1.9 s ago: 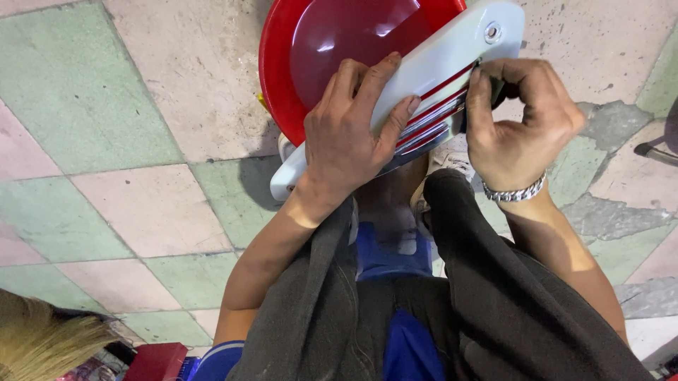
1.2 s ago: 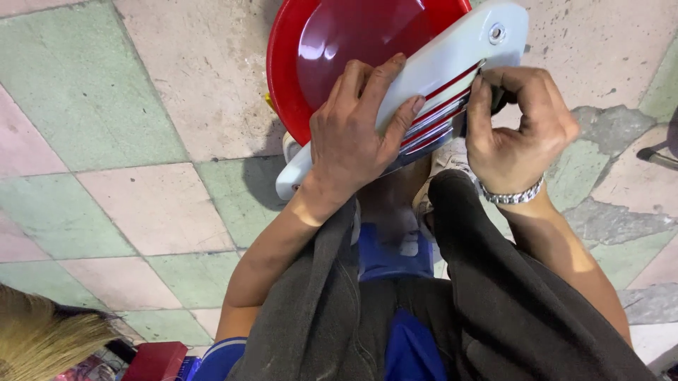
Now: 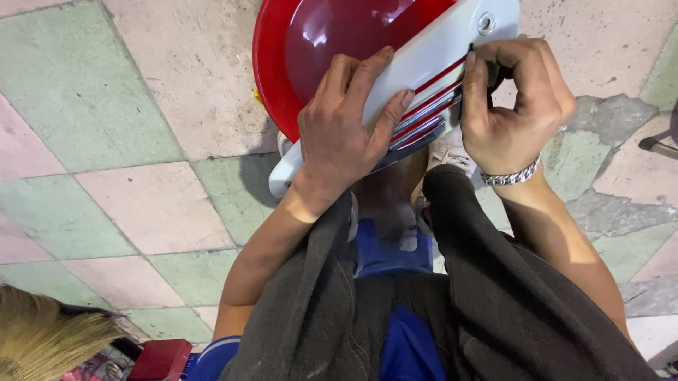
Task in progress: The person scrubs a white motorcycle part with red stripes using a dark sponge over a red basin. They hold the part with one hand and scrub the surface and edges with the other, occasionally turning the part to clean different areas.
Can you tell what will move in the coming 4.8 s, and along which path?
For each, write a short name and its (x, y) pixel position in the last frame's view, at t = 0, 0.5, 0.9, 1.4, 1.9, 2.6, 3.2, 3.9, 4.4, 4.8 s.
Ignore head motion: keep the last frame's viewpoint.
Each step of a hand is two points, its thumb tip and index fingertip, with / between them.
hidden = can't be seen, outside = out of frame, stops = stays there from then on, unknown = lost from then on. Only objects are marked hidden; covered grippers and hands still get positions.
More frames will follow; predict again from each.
white slotted motorcycle exhaust cover: (408, 97) (405, 102) (405, 102) (404, 106) (403, 104) (414, 91) (420, 84) (419, 82) stops
dark scrubbing pad: (483, 76) (484, 91) (490, 90) (482, 88) (492, 93) (492, 86) (468, 76) (479, 56) (482, 30) (489, 27)
left hand: (407, 95)/(388, 53) (406, 99)/(386, 55) (406, 100)/(386, 57) (405, 103)/(385, 60) (403, 101)/(383, 59) (380, 94)/(369, 68) (384, 99)/(372, 78) (384, 100)/(372, 78) (383, 97)/(371, 77) (387, 93)/(381, 75)
right hand: (481, 56)/(478, 62) (476, 66)/(468, 64) (481, 68)/(475, 64) (479, 76)/(471, 69) (484, 69)/(490, 71) (494, 91)/(535, 42) (492, 122)/(480, 87) (461, 58)/(482, 54) (474, 21)/(490, 11) (481, 11)/(492, 7)

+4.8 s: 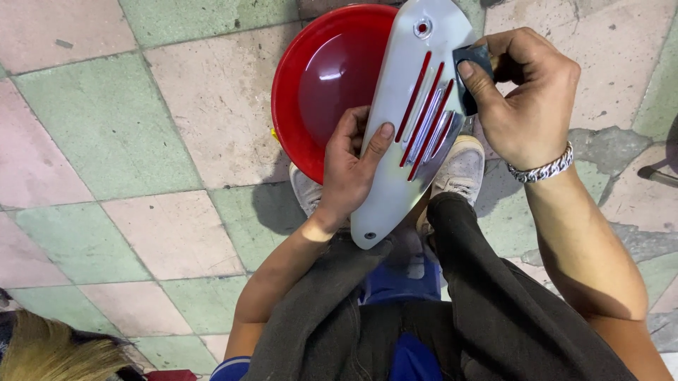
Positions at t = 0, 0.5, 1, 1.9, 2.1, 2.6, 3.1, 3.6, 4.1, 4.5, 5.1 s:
dark scrubbing pad: (475, 74) (471, 71) (476, 80) (478, 86) (475, 87) (476, 96) (478, 88) (450, 103) (440, 110) (428, 123) (473, 76)
right hand: (467, 61)/(476, 58) (458, 53)/(466, 54) (453, 63)/(460, 59) (460, 69)/(453, 66) (456, 69)/(453, 66) (456, 74)/(453, 71) (475, 61)/(480, 70) (453, 69)/(479, 75) (448, 78)/(467, 89) (442, 91)/(452, 102) (469, 49)/(490, 61)

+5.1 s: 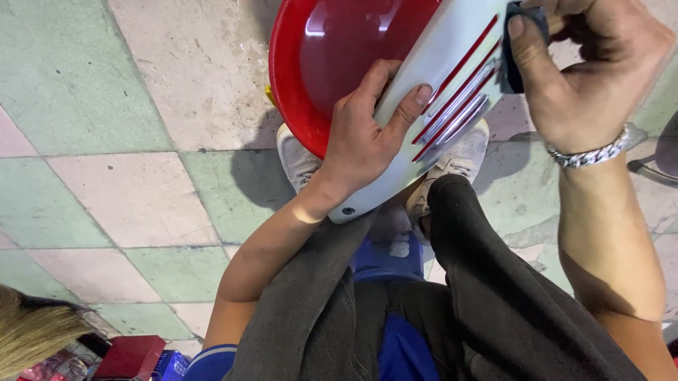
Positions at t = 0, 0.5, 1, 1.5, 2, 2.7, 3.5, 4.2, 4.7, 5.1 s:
white slotted motorcycle exhaust cover: (439, 93) (441, 94) (449, 79) (450, 80) (451, 79) (449, 80) (451, 88) stops
dark scrubbing pad: (521, 44) (492, 89) (470, 85) (466, 96) (459, 98) (462, 87) (458, 106) (462, 107) (481, 78) (470, 103)
left hand: (421, 98)/(412, 73) (422, 97)/(414, 73) (417, 92)/(405, 85) (419, 94)/(408, 80) (421, 94)/(410, 82) (421, 94)/(410, 83) (424, 98)/(412, 86) stops
right hand: (524, 8)/(547, 27) (498, 53)/(509, 70) (475, 53)/(486, 58) (469, 63)/(481, 74) (466, 60)/(474, 64) (477, 58)/(474, 64) (476, 72)/(471, 75) (473, 80)/(470, 80) (485, 57)/(479, 60) (488, 68)/(478, 70)

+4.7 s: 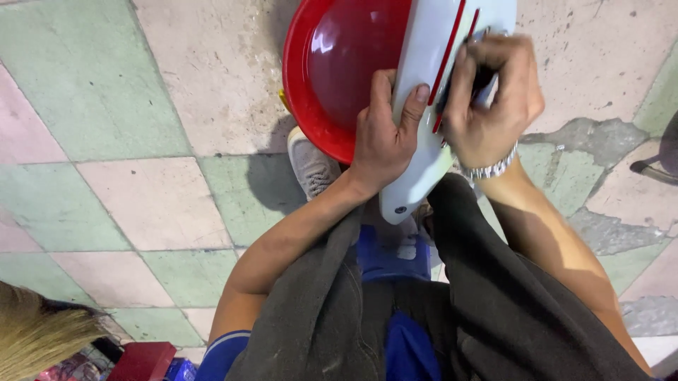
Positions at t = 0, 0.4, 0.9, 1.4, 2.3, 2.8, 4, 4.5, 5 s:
dark scrubbing pad: (469, 74) (461, 97) (455, 119) (468, 94) (463, 111) (479, 80) (475, 100) (474, 98) (484, 49)
right hand: (472, 55)/(467, 58) (475, 66)/(467, 68) (463, 100)/(467, 106) (474, 73)/(470, 76) (482, 81)/(466, 84) (481, 61)/(473, 65) (485, 62)/(474, 69) (477, 67)/(473, 70) (490, 27)/(485, 27)

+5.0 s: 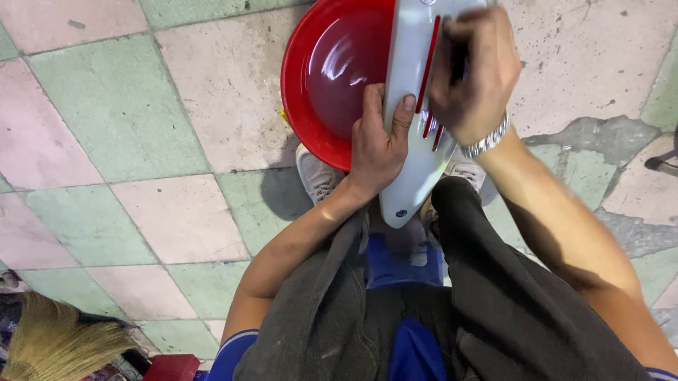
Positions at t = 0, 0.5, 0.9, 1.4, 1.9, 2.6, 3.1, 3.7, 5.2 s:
dark scrubbing pad: (453, 59) (453, 114) (457, 137) (462, 121) (432, 96) (453, 69) (456, 68) (462, 50) (464, 43)
left hand: (408, 103)/(398, 99) (408, 102)/(395, 87) (456, 173)/(447, 105) (430, 124)/(432, 95) (424, 95)/(423, 76) (453, 54)/(438, 48) (452, 48)/(438, 51) (455, 35)/(445, 44) (462, 27)/(449, 33)
right hand: (457, 40)/(451, 41) (464, 92)/(474, 89) (482, 130)/(492, 123) (471, 128)/(483, 83) (486, 81)/(504, 54) (420, 110)/(496, 30) (411, 113)/(499, 30) stops

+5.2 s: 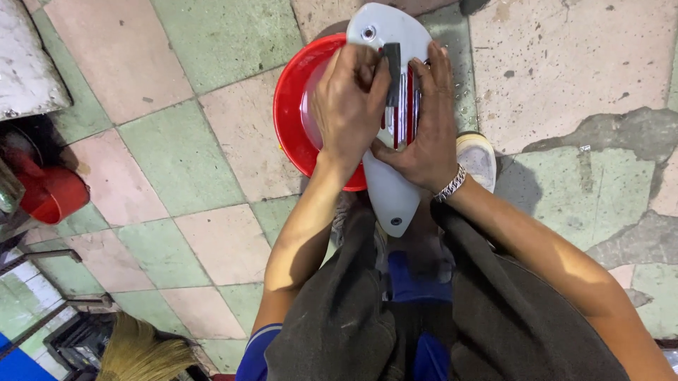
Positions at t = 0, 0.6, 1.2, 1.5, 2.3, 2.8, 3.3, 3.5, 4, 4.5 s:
white slotted motorcycle exhaust cover: (396, 107) (397, 108) (398, 103) (396, 106) (324, 121) (338, 122) (342, 133) (333, 136) stops
dark scrubbing pad: (390, 74) (391, 109) (393, 72) (343, 112) (314, 147) (325, 139) (323, 150) (314, 157) (317, 152) (319, 151)
left hand: (384, 63)/(375, 69) (385, 100)/(375, 101) (388, 58)/(376, 64) (339, 103)/(330, 102) (312, 142)/(306, 133) (330, 128)/(326, 125) (330, 143)/(324, 142) (318, 146)/(312, 149) (322, 147)/(316, 148) (323, 144)/(317, 145)
right hand: (362, 136)/(418, 60) (359, 140)/(418, 61) (357, 143)/(423, 57) (394, 144)/(454, 57) (333, 161)/(357, 85) (333, 162)/(359, 87) (329, 168)/(362, 112) (317, 172)/(354, 110) (320, 178)/(361, 116) (324, 172)/(360, 115)

